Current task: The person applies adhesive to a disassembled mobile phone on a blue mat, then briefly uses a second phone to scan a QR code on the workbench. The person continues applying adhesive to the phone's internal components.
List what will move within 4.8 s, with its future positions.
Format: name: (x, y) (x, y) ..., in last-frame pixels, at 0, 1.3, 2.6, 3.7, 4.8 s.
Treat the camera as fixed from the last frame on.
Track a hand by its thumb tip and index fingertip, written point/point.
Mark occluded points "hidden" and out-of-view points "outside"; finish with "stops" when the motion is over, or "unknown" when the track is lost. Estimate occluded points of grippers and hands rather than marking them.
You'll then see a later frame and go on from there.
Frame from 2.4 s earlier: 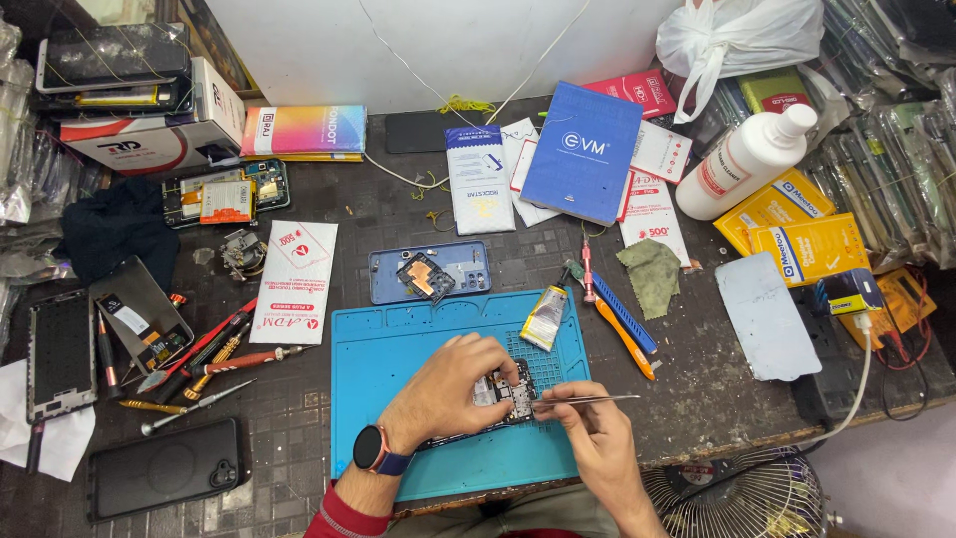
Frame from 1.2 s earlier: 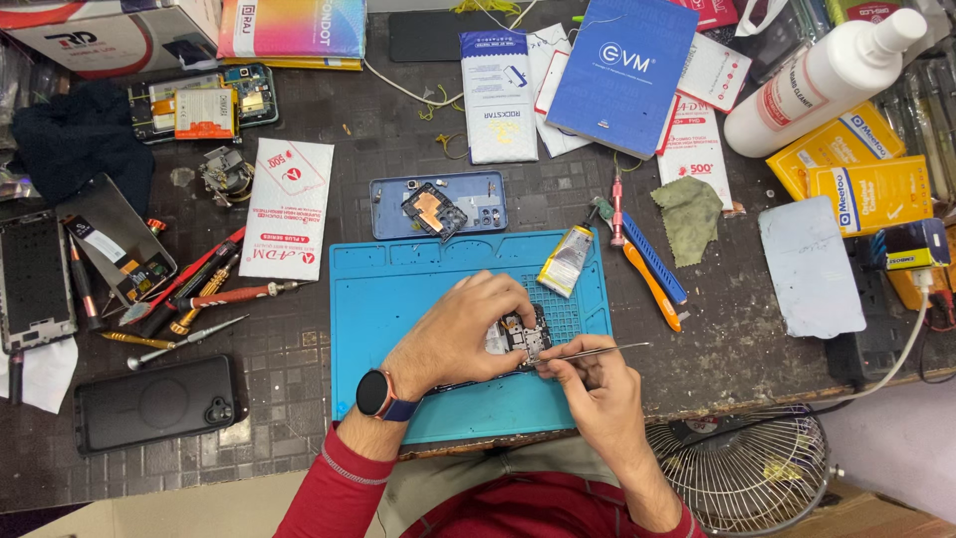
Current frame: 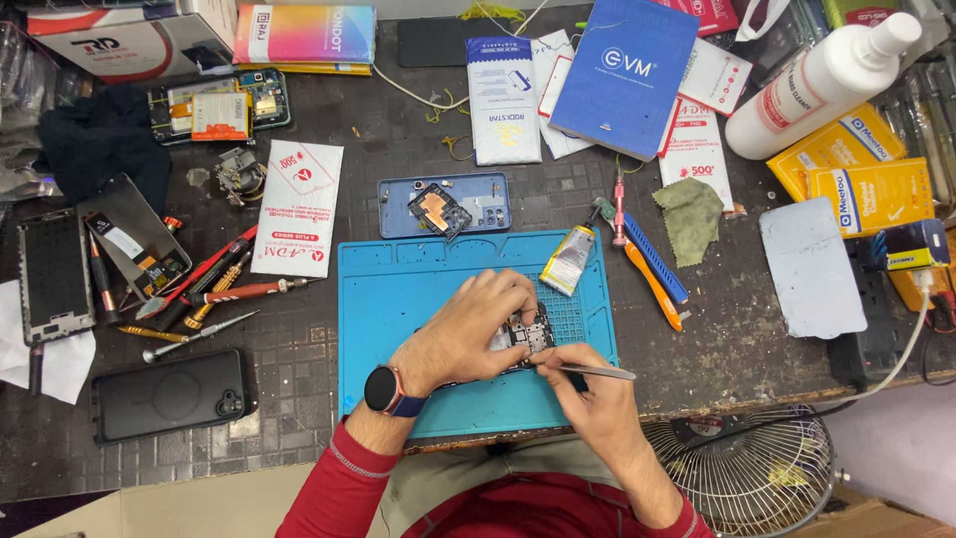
yellow adhesive tube: (568, 260) (569, 260) (530, 273) (494, 261) (511, 306)
small black tube cap: (592, 218) hidden (627, 285) (592, 258) (602, 246)
metal tweezers: (592, 371) (624, 203) (640, 201) stops
left hand: (524, 351)/(521, 322) (523, 327)/(520, 312) (516, 290)/(518, 266) (501, 283)/(485, 250) (534, 330)/(520, 302)
right hand: (546, 369)/(550, 358) (603, 248)/(585, 222) (605, 280)/(608, 285) (583, 269)/(606, 287) (544, 327)/(557, 316)

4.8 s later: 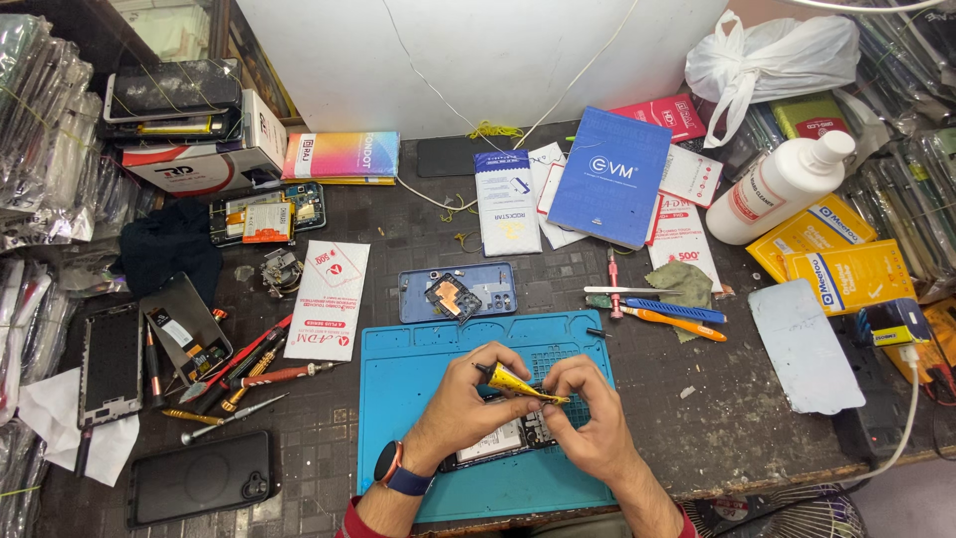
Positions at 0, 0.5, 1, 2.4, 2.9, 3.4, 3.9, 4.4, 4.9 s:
yellow adhesive tube: (515, 384) (537, 387) (533, 384) (509, 357) stops
large black smartphone: hidden hidden hidden hidden hidden (939, 268) (714, 327) (728, 346) (756, 358)
left hand: (538, 407)/(524, 381) (542, 407)/(544, 377) (535, 400)/(539, 375) (508, 364)/(507, 352) stops
right hand: (548, 405)/(560, 394) (562, 388)/(565, 380) (556, 403)/(567, 363) unknown

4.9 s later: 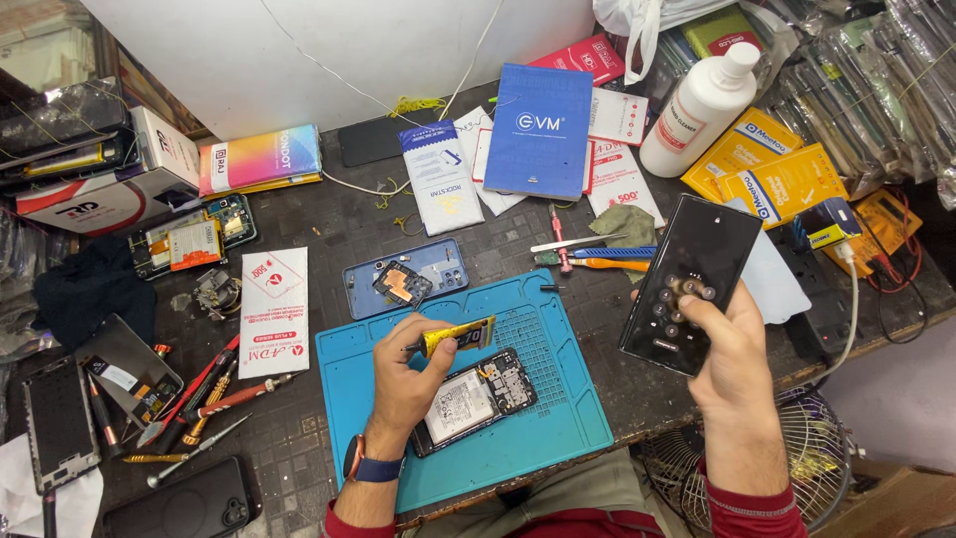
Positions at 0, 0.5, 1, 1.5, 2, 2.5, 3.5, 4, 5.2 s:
large black smartphone: (689, 284) (701, 285) (727, 279) (791, 280) (806, 282) (824, 286) (865, 287) (892, 291) (703, 260)
right hand: (685, 301)/(677, 263) (695, 341)/(692, 256) (779, 335)/(735, 252) (783, 338)/(815, 250) (780, 373)/(832, 254) (815, 319)/(852, 262) (804, 352)/(904, 275) (912, 328)/(932, 281) (682, 351)/(724, 232)

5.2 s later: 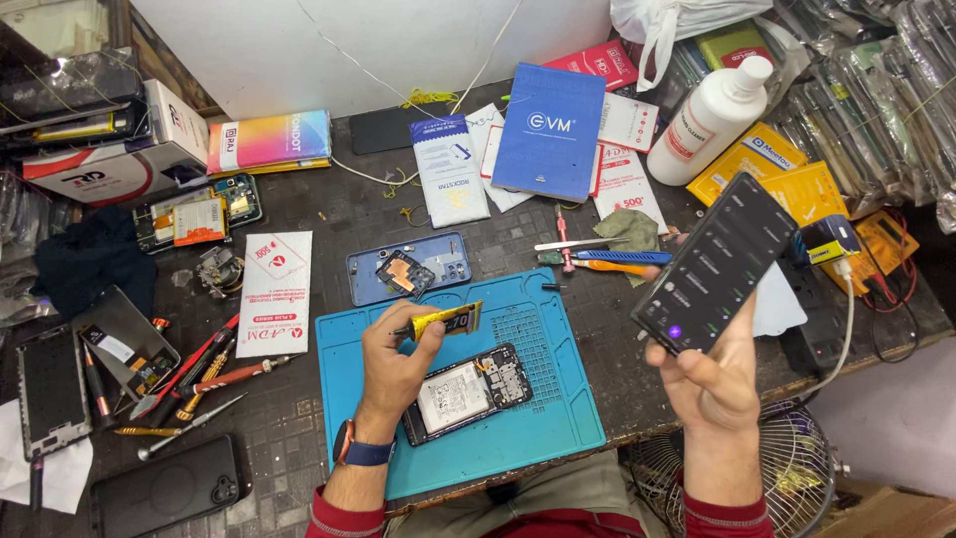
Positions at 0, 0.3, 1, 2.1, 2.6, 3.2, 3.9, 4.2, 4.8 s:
yellow adhesive tube: (445, 321) (431, 315) (369, 297) (332, 300) (343, 298) stops
large black smartphone: (714, 265) (593, 239) (450, 227) (327, 147) (336, 61) (348, 83) (339, 68) (334, 67) (334, 74)
left hand: (442, 324)/(441, 318) (429, 315)/(426, 310) (364, 303)/(367, 300) (320, 306)/(332, 301) (329, 304)/(341, 302) stops
right hand: (688, 353)/(735, 238) (597, 321)/(609, 213) (460, 285)/(463, 207) (327, 195)/(364, 152) (331, 116)/(379, 62) (370, 144)/(381, 61) (319, 96)/(377, 47) (312, 79)/(369, 49) (319, 105)/(385, 54)

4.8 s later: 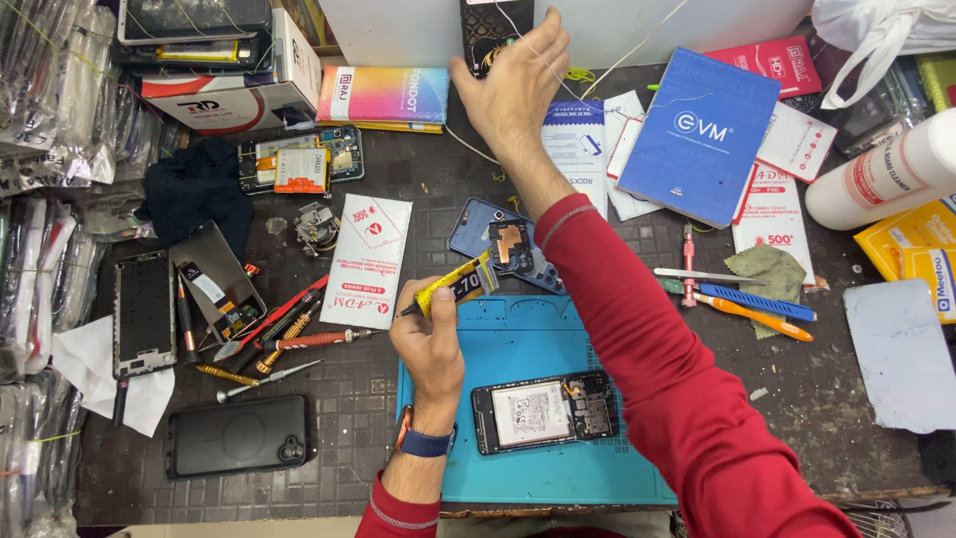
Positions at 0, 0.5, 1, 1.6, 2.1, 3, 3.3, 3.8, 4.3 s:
yellow adhesive tube: (456, 284) (517, 300) (612, 342) (728, 354) stops
large black smartphone: (494, 30) (516, 102) (516, 102) (516, 102) (516, 102) (515, 63) (512, 58) (518, 65) (523, 135)
left hand: (444, 289)/(453, 289) (507, 301)/(509, 291) (570, 345)/(564, 328) (565, 347)/(563, 341) (562, 337)/(560, 331) (517, 138)/(470, 100) (509, 127)/(469, 92) (507, 129)/(466, 94) (518, 136)/(468, 94)
right hand: (460, 61)/(551, 13) (543, 257)/(531, 257) (634, 351)/(626, 329) (735, 366)/(753, 347) (720, 367)/(743, 351) (726, 366)/(740, 352) (727, 366)/(739, 352) (727, 365)/(740, 352) (733, 367)/(748, 349)

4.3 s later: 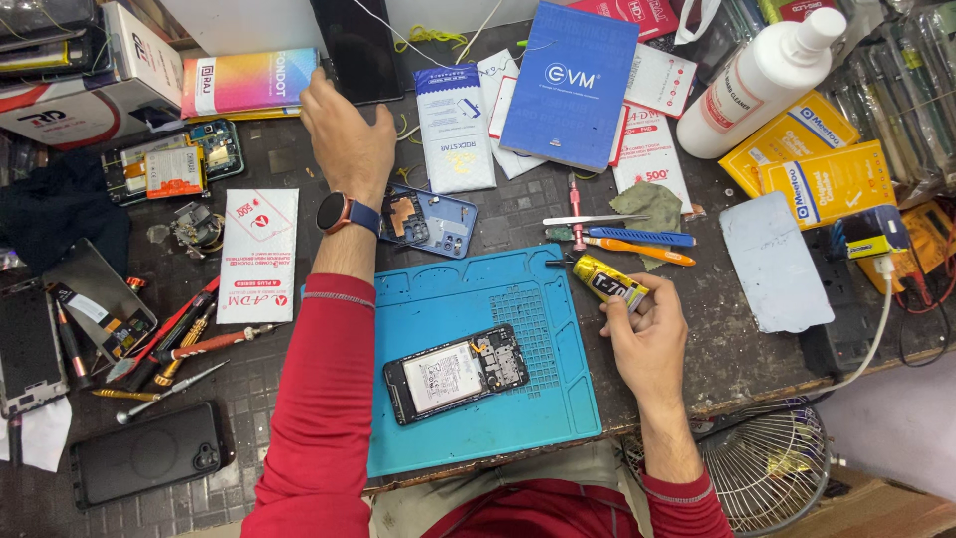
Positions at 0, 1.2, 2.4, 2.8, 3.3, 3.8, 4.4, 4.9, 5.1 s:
yellow adhesive tube: (609, 282) (645, 297) (484, 366) (450, 371) (464, 373) stops
small black tube cap: (556, 263) (600, 307) (637, 371) (653, 365) (502, 347) (493, 354) stops
opened phone with exposed battery: (456, 374) (455, 376) (413, 387) stops
left hand: (383, 108)/(318, 70) (465, 387)/(447, 340) (459, 368)/(478, 339) (481, 366)/(466, 345) (487, 364)/(477, 352) stops
right hand: (615, 298)/(628, 279) (669, 303)/(671, 283) (607, 372)/(638, 335) (650, 371)/(659, 359) (508, 356)/(507, 331) (495, 360)/(493, 338) (494, 360)/(495, 340) stops

